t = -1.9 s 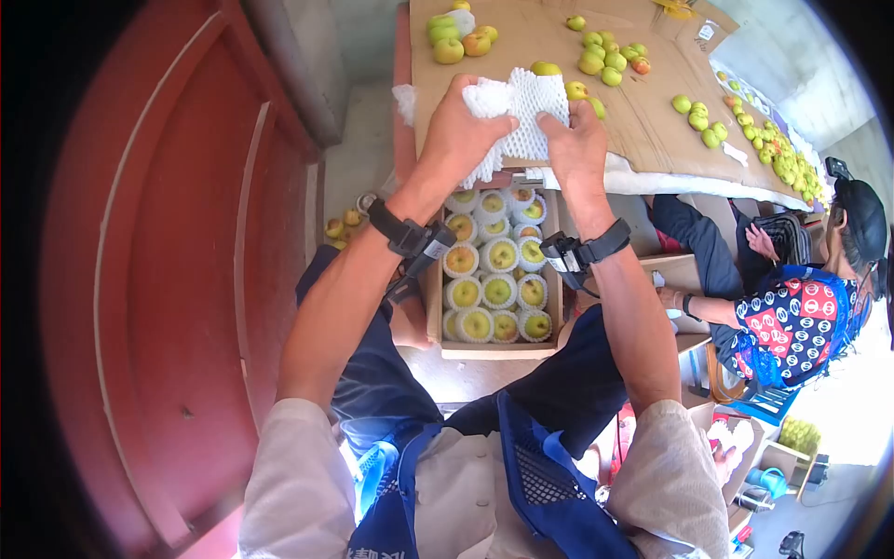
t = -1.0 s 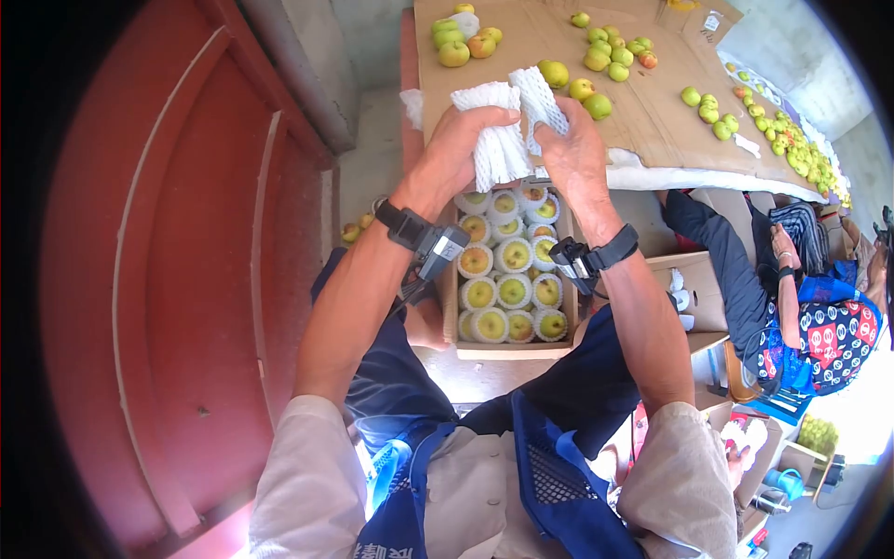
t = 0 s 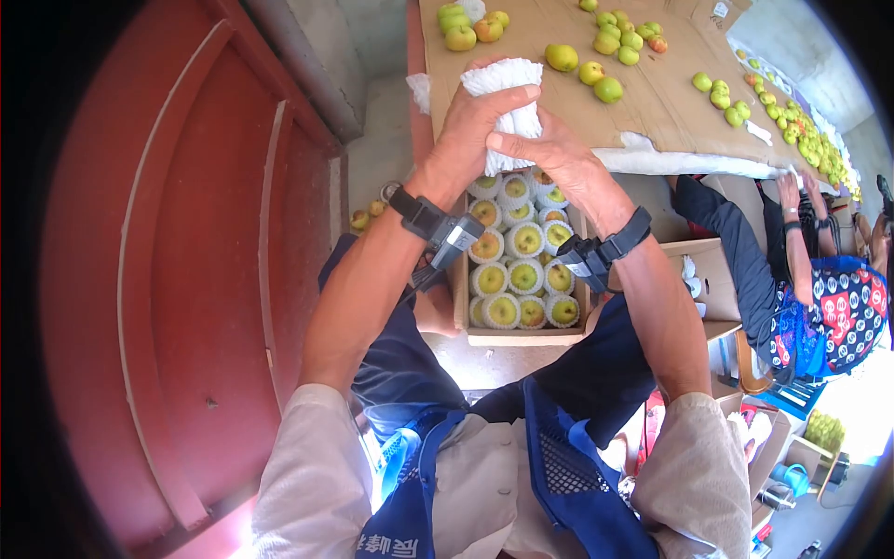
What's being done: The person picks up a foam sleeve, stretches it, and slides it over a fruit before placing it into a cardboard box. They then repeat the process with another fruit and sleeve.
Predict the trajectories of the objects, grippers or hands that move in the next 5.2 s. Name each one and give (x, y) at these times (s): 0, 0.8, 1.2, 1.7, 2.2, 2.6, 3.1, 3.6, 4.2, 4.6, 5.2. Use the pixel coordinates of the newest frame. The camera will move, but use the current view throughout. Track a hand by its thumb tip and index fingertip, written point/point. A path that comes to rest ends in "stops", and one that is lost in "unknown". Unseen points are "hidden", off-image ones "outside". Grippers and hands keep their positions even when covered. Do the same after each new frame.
bunch of white foam sleeves: (507, 109) (521, 138) (530, 138) (523, 198) (544, 199) (550, 190) (577, 268) (595, 478) (630, 494) (559, 461) (499, 279)
left hand: (528, 92)/(523, 66) (544, 102)/(538, 80) (499, 57)/(531, 75) (562, 180)/(571, 173) (578, 202)/(588, 182) (564, 213)/(559, 196) (538, 184)/(568, 164) (588, 360)/(636, 357) (719, 421)/(754, 422) (609, 411)/(621, 373) (491, 224)/(523, 186)
right hand: (495, 129)/(496, 99) (506, 162)/(496, 148) (559, 141)/(555, 124) (558, 150)/(549, 136) (560, 164)/(552, 106) (579, 148)/(573, 137) (541, 243)/(547, 228) (537, 443)/(510, 423) outside (594, 548)/(568, 558) (492, 291)/(500, 283)

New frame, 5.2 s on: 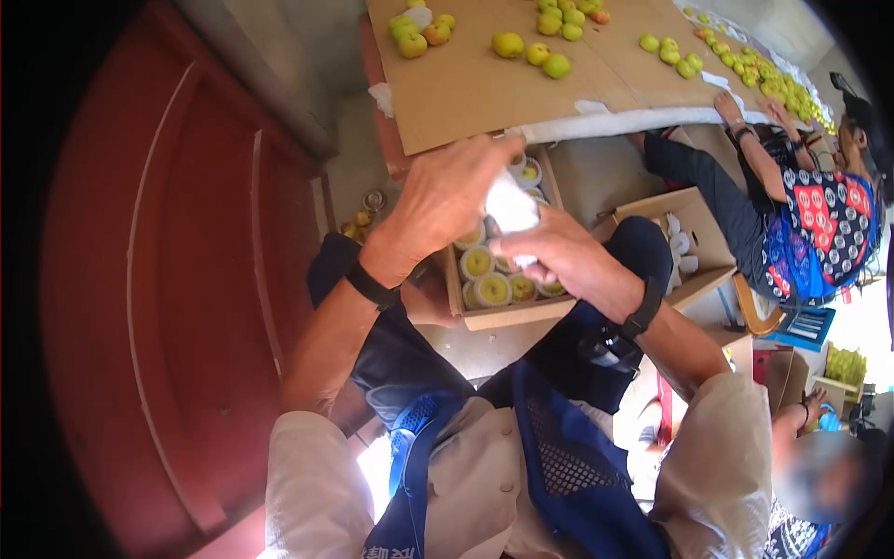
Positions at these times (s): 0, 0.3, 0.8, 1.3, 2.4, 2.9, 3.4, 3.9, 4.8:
bunch of white foam sleeves: (511, 210) (538, 71) (492, 39) (487, 66) (465, 24) (460, 36) stops
white foam net sleeve: hidden hidden hidden hidden (539, 50) (549, 58) (524, 56) (526, 70) (518, 69)
left hand: (485, 188)/(510, 144) (499, 83)/(481, 67) (498, 42)/(502, 41) (489, 52)/(495, 44) (462, 43)/(447, 16) (496, 44)/(491, 29) (517, 52)/(518, 50) (511, 67)/(514, 61) (512, 84)/(511, 79)
right hand: (498, 249)/(504, 242) (513, 111)/(513, 111) (497, 57)/(502, 56) (502, 57)/(500, 51) (548, 61)/(552, 62) (556, 69)/(563, 71) (546, 64)/(542, 65) (550, 60)/(539, 62) (542, 66)/(536, 64)

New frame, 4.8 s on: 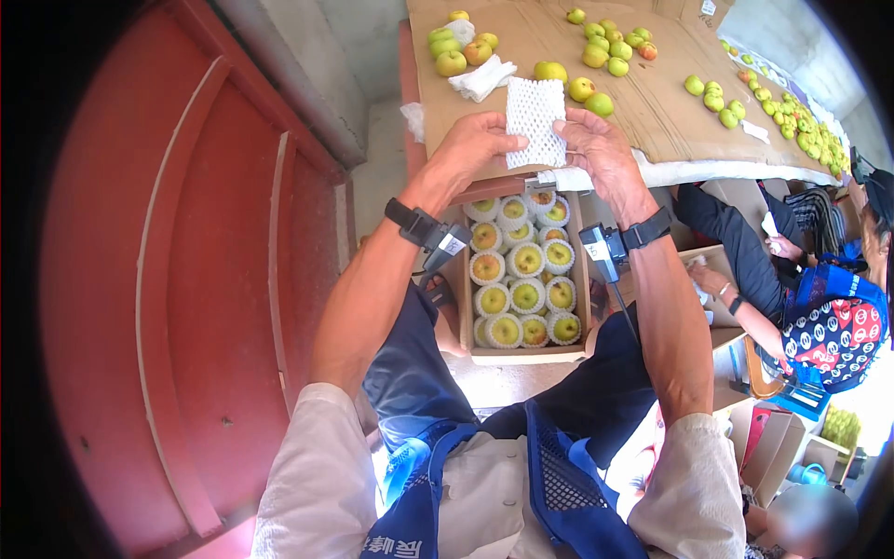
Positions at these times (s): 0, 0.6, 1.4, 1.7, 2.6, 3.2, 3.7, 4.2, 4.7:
white foam net sleeve: (535, 123) (516, 119) (543, 115) (551, 119) (538, 123) (523, 129) (541, 119) (537, 122) (535, 126)
left hand: (526, 141)/(528, 133) (504, 118)/(501, 106) (510, 124)/(525, 111) (521, 137)/(537, 113) (526, 121)/(534, 114) (498, 104)/(518, 106) (525, 127)/(529, 122) (503, 109)/(521, 102) (507, 114)/(523, 108)
right hand: (559, 123)/(555, 117) (542, 120)/(541, 128) (568, 120)/(553, 117) (567, 125)/(558, 114) (547, 127)/(547, 117) (557, 121)/(543, 120) (577, 115)/(563, 114) (576, 114)/(557, 110) (567, 116)/(546, 110)

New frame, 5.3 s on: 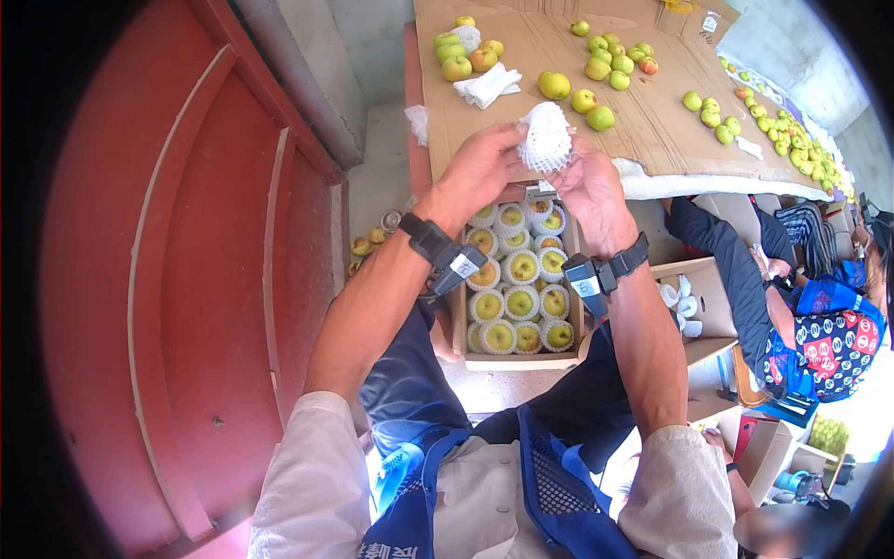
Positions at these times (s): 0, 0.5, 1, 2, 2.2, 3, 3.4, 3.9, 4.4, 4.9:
white foam net sleeve: (546, 137) (550, 138) (519, 122) (517, 126) (517, 127) (534, 137) (535, 165) (491, 145) (458, 133) (446, 124)
left hand: (522, 128)/(534, 125) (532, 134)/(526, 129) (512, 120)/(524, 101) (513, 120)/(523, 98) (513, 122)/(517, 107) (513, 112)/(530, 108) (509, 129)/(537, 136) (468, 116)/(488, 109) (438, 109)/(464, 106) (424, 106)/(445, 103)
right hand: (573, 131)/(555, 124) (573, 125)/(560, 127) (591, 111)/(581, 110) (539, 137)/(547, 125) (544, 136)/(547, 129) (564, 125)/(548, 111) (557, 135)/(529, 115) (538, 137)/(524, 132) (549, 77)/(569, 76) (535, 98)/(554, 86)

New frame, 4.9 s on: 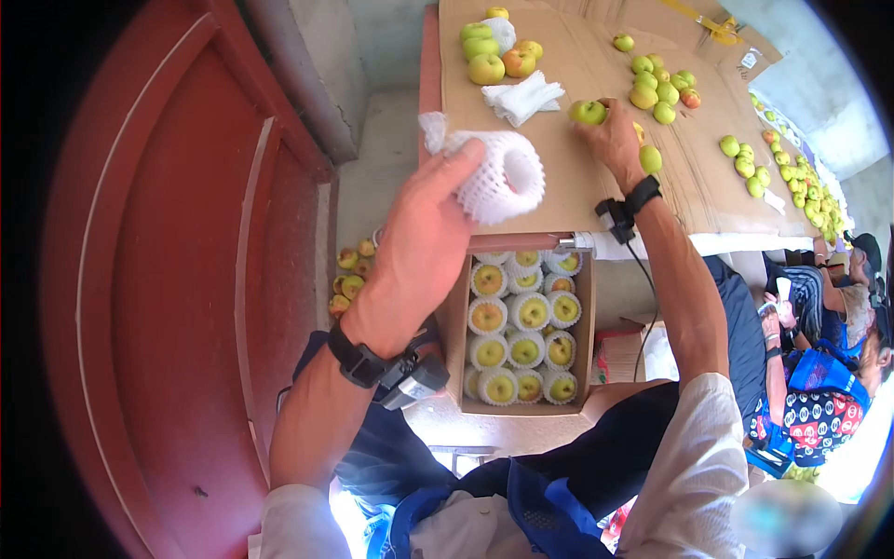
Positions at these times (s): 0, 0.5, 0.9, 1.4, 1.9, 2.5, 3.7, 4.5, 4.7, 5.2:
white foam net sleeve: (499, 176) (476, 145) (516, 147) (555, 163) (550, 163) (561, 162) (578, 175) (560, 174) stops
yellow-green apple: (588, 113) (556, 187) (561, 194) (571, 198) (572, 206) stops
left hand: (472, 143)/(500, 139) (447, 117)/(472, 104) (494, 117)/(513, 113) (545, 132)/(562, 131) (545, 131)/(564, 130) (551, 124)/(569, 122) (575, 141)/(588, 138) (545, 141)/(551, 146) (544, 140)/(547, 151) (538, 146)/(535, 151)
right hand: (580, 124)/(602, 113) (545, 194)/(571, 159) (544, 209)/(568, 165) (555, 209)/(561, 164) (601, 180)/(585, 150) (598, 166)/(583, 163) (624, 164)/(597, 154) (586, 157)/(582, 162) (581, 152)/(580, 158) (581, 152)/(580, 161)

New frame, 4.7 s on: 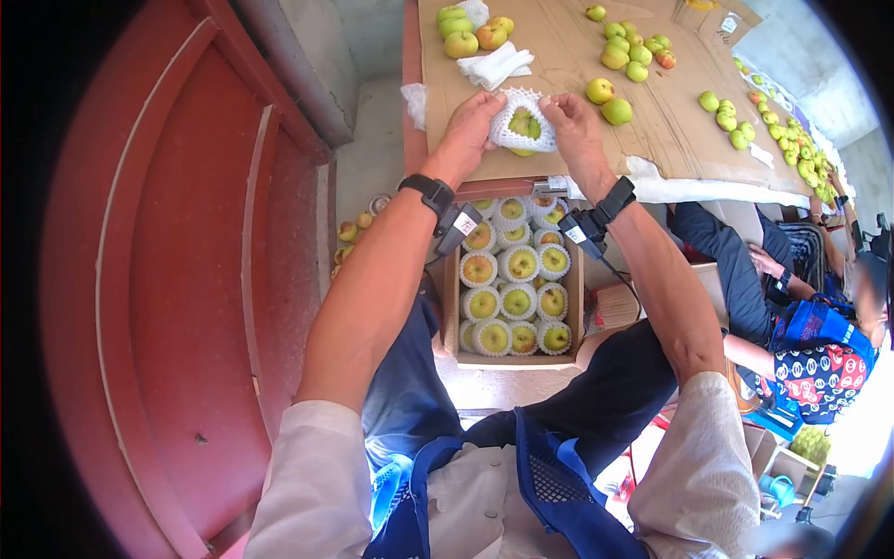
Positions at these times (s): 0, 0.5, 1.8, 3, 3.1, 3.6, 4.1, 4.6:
white foam net sleeve: (524, 120) (527, 128) (533, 133) (529, 121) (528, 122) (545, 116) (547, 123) (555, 138)
yellow-green apple: (524, 130) (524, 130) (537, 127) (516, 128) (517, 129) (556, 126) (574, 143) (581, 165)
left hand: (505, 92)/(510, 102) (506, 102)/(506, 108) (512, 100)/(499, 116) (496, 82)/(510, 108) (494, 84)/(515, 112) (538, 96)/(552, 104) (540, 111)/(548, 99) (549, 142)/(555, 120)
right hand: (542, 100)/(544, 108) (546, 103)/(548, 113) (558, 111)/(552, 117) (520, 133)/(543, 111) (518, 139)/(544, 109) (536, 136)/(564, 97) (590, 101)/(567, 101) (592, 103)/(580, 112)

